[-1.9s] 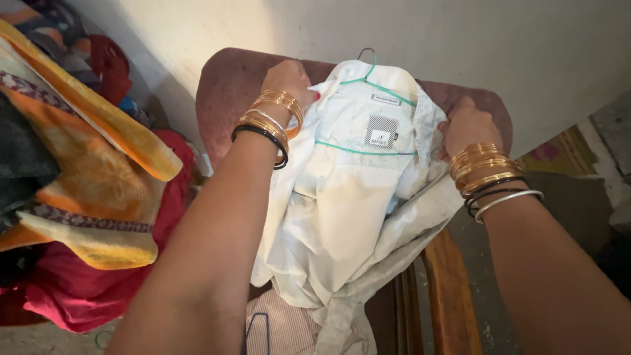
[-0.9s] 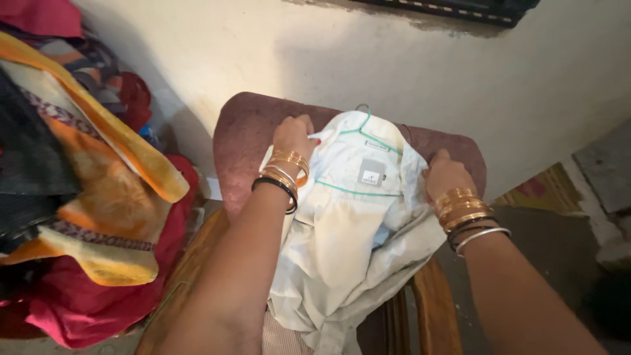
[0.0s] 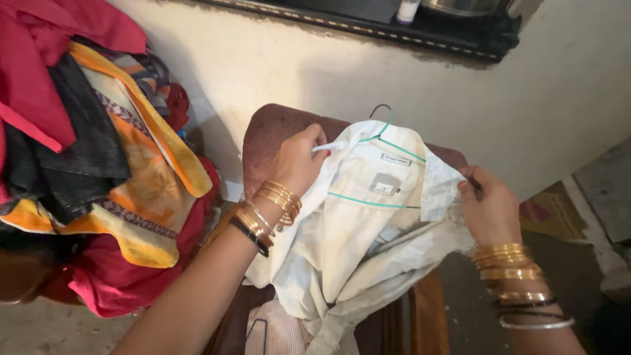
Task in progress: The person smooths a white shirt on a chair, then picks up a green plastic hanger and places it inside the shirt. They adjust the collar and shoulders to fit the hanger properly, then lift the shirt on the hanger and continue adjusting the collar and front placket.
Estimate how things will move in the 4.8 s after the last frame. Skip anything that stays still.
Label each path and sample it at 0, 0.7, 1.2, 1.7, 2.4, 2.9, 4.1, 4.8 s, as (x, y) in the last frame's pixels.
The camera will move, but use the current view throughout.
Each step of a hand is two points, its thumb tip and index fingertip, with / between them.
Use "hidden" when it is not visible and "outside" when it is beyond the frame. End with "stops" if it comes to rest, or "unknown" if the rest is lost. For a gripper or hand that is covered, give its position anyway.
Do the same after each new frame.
left hand: (328, 148)/(321, 143) (326, 157)/(307, 135) (314, 152)/(292, 141) (293, 115)/(275, 109) (338, 161)/(341, 149) (366, 78)/(357, 84) (367, 85)/(355, 99) (349, 112)/(342, 117)
right hand: (463, 182)/(465, 173) (521, 188)/(521, 183) (546, 189)/(540, 185) (540, 188)/(532, 183) (548, 182)/(541, 177) (588, 138)/(594, 124) (557, 143)/(556, 140) (548, 153)/(552, 148)

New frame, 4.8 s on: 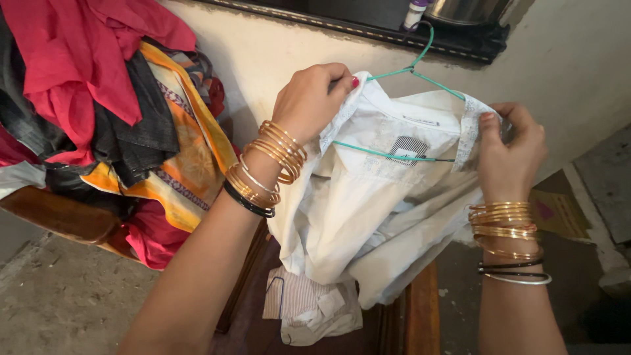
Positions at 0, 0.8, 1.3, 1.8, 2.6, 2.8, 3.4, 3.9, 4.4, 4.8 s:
left hand: (351, 81)/(348, 87) (362, 76)/(356, 77) (364, 72)/(354, 79) (376, 71)/(364, 80) (371, 80)/(361, 87) (369, 81)/(359, 87) (362, 80)/(355, 89) (341, 50)/(336, 50) (350, 91)/(345, 80) (365, 91)/(364, 81)
right hand: (487, 117)/(491, 115) (492, 109)/(497, 105) (489, 106)/(492, 104) (449, 91)/(443, 94) (496, 100)/(490, 102) (495, 109)/(491, 106) (457, 120)/(465, 115) (469, 105)/(478, 101) (477, 101)/(483, 97) (473, 99)/(479, 99)

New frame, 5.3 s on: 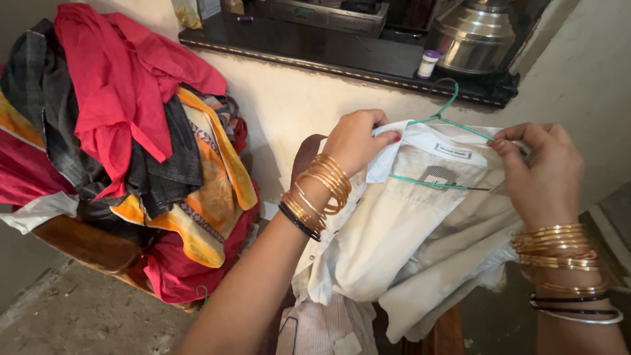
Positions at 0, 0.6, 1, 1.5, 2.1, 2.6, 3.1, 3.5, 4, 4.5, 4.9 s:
left hand: (397, 137)/(385, 133) (393, 135)/(384, 120) (396, 127)/(389, 121) (396, 131)/(390, 124) (398, 132)/(392, 126) (399, 135)/(394, 129) (400, 135)/(394, 130) (399, 134)/(394, 131) (399, 136)/(394, 132) (401, 137)/(397, 132) (402, 144)/(397, 137)
right hand: (499, 143)/(504, 142) (496, 142)/(501, 140) (500, 136)/(496, 125) (506, 142)/(500, 131) (518, 142)/(504, 129) (524, 142)/(507, 131) (538, 170)/(539, 158) (550, 161)/(551, 162) (540, 170)/(541, 174) (533, 168)/(522, 164) (504, 175)/(518, 177)

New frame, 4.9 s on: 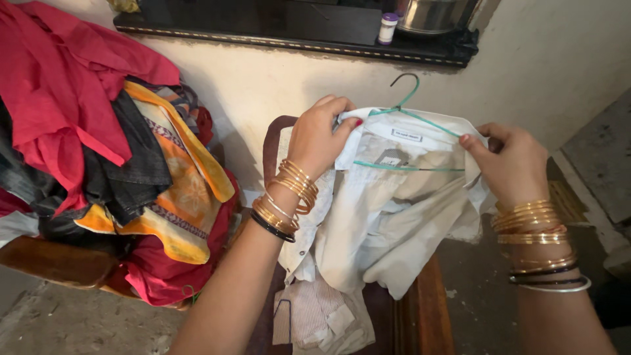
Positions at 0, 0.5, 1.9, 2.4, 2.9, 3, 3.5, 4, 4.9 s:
left hand: (357, 120)/(352, 114) (359, 140)/(355, 135) (362, 140)/(359, 138) (363, 140)/(360, 137) (362, 136)/(358, 133) (362, 135)/(358, 132) (357, 128)/(358, 127) (365, 139)/(358, 131) (360, 141)/(353, 132)
right hand: (462, 138)/(475, 138) (454, 150)/(452, 160) (441, 147)/(443, 149) (439, 156)/(434, 160) (436, 160)/(430, 161) (430, 168)/(433, 162) (433, 154)/(436, 145) (431, 155)/(431, 149) (448, 154)/(450, 162)

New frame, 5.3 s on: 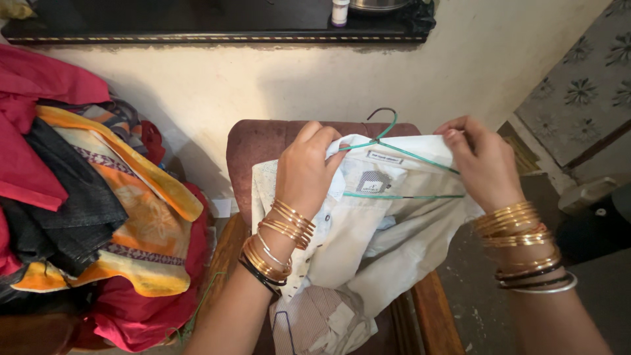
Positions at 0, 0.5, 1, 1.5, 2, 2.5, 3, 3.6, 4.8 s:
left hand: (345, 151)/(336, 143) (346, 150)/(338, 142) (341, 150)/(333, 144) (340, 149)/(332, 147) (338, 145)/(331, 143) (343, 147)/(333, 145) (338, 148)/(340, 129) (330, 117)/(325, 121) (408, 167)/(408, 150)
right hand: (448, 134)/(446, 137) (472, 133)/(471, 136) (489, 142)/(495, 143) (490, 146)/(484, 153) (470, 151)/(459, 158) (447, 162)/(454, 151) (466, 157)/(466, 152) (477, 168)/(475, 159) (488, 160)/(484, 156)

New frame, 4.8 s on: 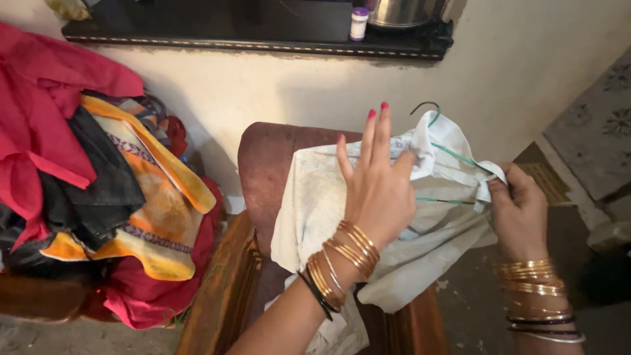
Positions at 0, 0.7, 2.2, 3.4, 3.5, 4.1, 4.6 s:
left hand: (408, 176)/(410, 160) (387, 172)/(388, 162) (328, 151)/(332, 153) (395, 160)/(390, 153) (400, 160)/(398, 153) (418, 170)/(419, 159) (356, 185)/(347, 161)
right hand: (489, 177)/(486, 173) (473, 189)/(480, 169) (460, 161)/(472, 152) (462, 150)/(470, 144) (458, 151)/(466, 145) (438, 149)/(461, 166) (458, 150)/(469, 163)

